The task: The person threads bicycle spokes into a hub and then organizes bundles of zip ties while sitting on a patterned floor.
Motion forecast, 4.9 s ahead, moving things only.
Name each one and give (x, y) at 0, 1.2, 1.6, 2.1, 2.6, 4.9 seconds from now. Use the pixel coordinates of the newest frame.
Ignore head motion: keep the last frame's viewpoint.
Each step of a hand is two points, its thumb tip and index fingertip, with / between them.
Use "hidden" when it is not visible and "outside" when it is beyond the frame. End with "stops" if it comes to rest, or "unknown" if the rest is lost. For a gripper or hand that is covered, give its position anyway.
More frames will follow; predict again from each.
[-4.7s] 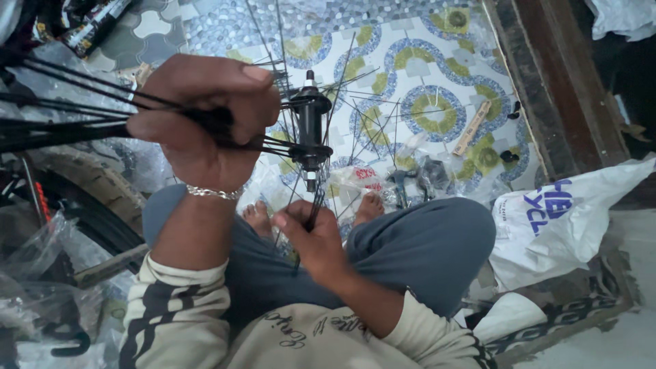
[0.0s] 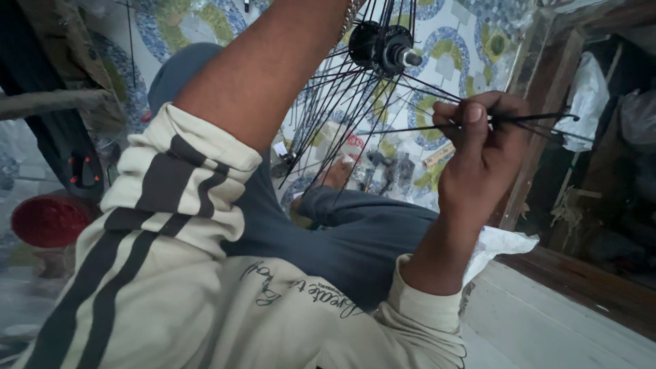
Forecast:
black bicycle hub with spokes: (381, 48) (387, 47) (389, 35) (395, 42) (400, 46) hidden
few black spokes: (502, 119) (471, 71) (511, 152) (478, 172) (443, 151) (501, 164)
left hand: outside/(372, 0) outside outside outside outside unknown
right hand: (478, 104)/(477, 107) (442, 72)/(462, 49) (525, 141)/(520, 132) (515, 190)/(498, 165) (438, 132)/(432, 121) (559, 207)/(617, 208)

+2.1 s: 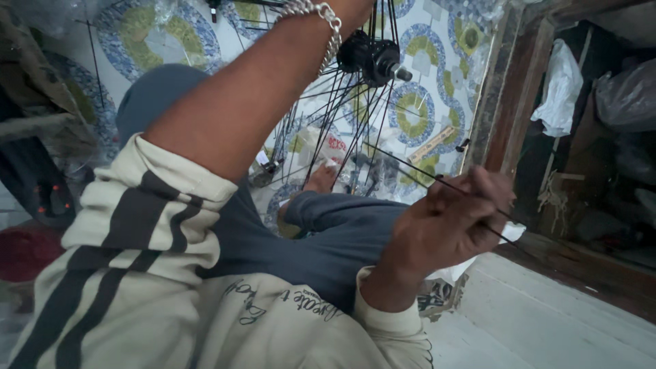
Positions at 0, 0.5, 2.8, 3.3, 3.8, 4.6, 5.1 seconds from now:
black bicycle hub with spokes: (369, 58) (374, 62) hidden (379, 78) (374, 90) (390, 105) (391, 101)
few black spokes: (451, 190) (417, 172) (471, 181) (474, 140) (503, 183) (496, 147) (484, 156)
right hand: (485, 207)/(469, 182) (411, 156)/(405, 143) (524, 222)/(575, 220) (569, 183)/(580, 130) (619, 296)/outside (502, 150)/(503, 108) (483, 157)/(492, 124)

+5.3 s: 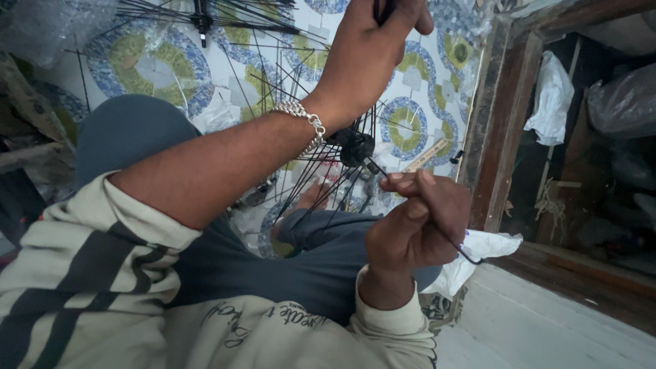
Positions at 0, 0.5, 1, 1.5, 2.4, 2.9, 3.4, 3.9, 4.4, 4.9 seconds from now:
black bicycle hub with spokes: (353, 146) (353, 145) (353, 147) (352, 139) (343, 14) (321, 82) (322, 98) (330, 80) (330, 87) (331, 87)
few black spokes: hidden hidden hidden hidden (286, 99) (351, 85) (450, 113) (455, 185) (437, 205) (406, 150)
left hand: outside/(419, 29) (418, 4)/(419, 36) (416, 14)/(420, 43) (404, 31)/(384, 53) outside outside outside outside outside outside
right hand: (418, 207)/(427, 176) (426, 214)/(433, 178) (416, 200)/(417, 177) (402, 192)/(441, 160) (279, 107)/(284, 115) (341, 87)/(340, 81) (485, 147)/(471, 138) (496, 225)/(484, 207) (440, 211)/(451, 225) (428, 174)/(415, 163)

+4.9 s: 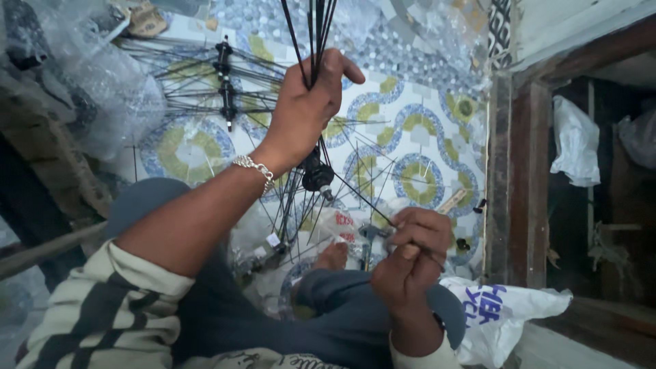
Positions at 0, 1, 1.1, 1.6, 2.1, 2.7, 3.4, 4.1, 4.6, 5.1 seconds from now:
black bicycle hub with spokes: (316, 171) (315, 177) (315, 177) (318, 177) (321, 179) (322, 178) (318, 178) (317, 180) (325, 245) (289, 242)
few black spokes: (390, 221) (361, 232) (362, 232) (367, 225) (379, 227) (384, 225) hidden hidden hidden hidden
left hand: (335, 53)/(357, 84) (342, 73)/(362, 95) (343, 71)/(365, 95) (353, 68)/(372, 95) (357, 68)/(377, 96) (358, 68)/(378, 95) (335, 58)/(360, 91) (301, 64)/(302, 109) (230, 140)/(318, 153) (169, 110)/(272, 148)
right hand: (411, 245)/(401, 233) (369, 244)/(365, 240) (367, 246)/(365, 239) (376, 244)/(375, 238) (391, 239)/(387, 237) (398, 242)/(393, 235) (374, 221)/(422, 187) (333, 193)/(326, 168) (279, 229)/(299, 185) (330, 207)/(324, 203)

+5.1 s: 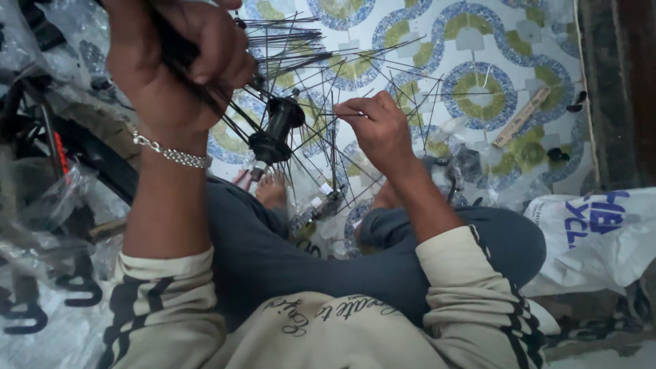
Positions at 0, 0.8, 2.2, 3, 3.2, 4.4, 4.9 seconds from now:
black bicycle hub with spokes: (277, 130) (273, 144) (416, 68) (404, 84) (407, 108) (365, 251) (400, 246)
left hand: (107, 6)/(226, 36) (113, 32)/(255, 51) (299, 95)/(354, 98) (383, 132)/(461, 128) (348, 116)/(442, 102) unknown
right hand: (347, 117)/(338, 112) (353, 153)/(339, 124) (507, 90)/(524, 77) (518, 86)/(518, 80) (526, 122)/(527, 115) (352, 197)/(365, 177) (358, 188)/(362, 184)

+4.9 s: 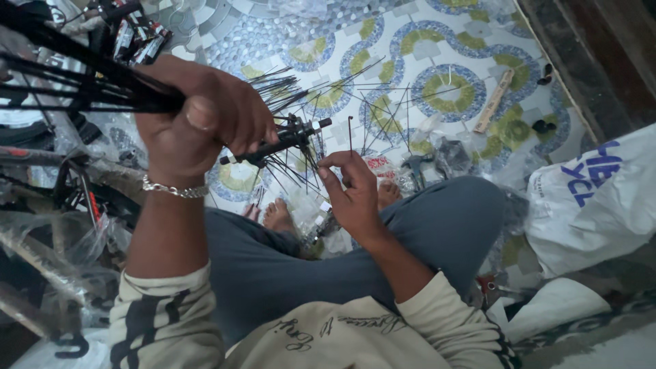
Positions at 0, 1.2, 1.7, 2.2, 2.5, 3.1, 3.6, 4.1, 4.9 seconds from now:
black bicycle hub with spokes: (277, 141) (262, 157) (302, 154) (322, 184) (351, 155) (323, 117) (292, 141) (257, 99) (257, 119)
left hand: (196, 114)/(219, 140) (211, 114)/(222, 138) (305, 116)/(324, 105) (311, 122)/(326, 129) (363, 142)/(362, 140) outside/(313, 14) (211, 100)/(218, 105) (194, 91)/(205, 92) (264, 155)/(249, 142)
right hand: (321, 170)/(322, 165) (314, 189)/(321, 184) (351, 123)/(351, 112) (392, 120)/(369, 109) (387, 116)/(375, 115) (371, 123)/(297, 142) (331, 166)/(342, 163) (301, 85)/(298, 80) (372, 144)/(374, 139)

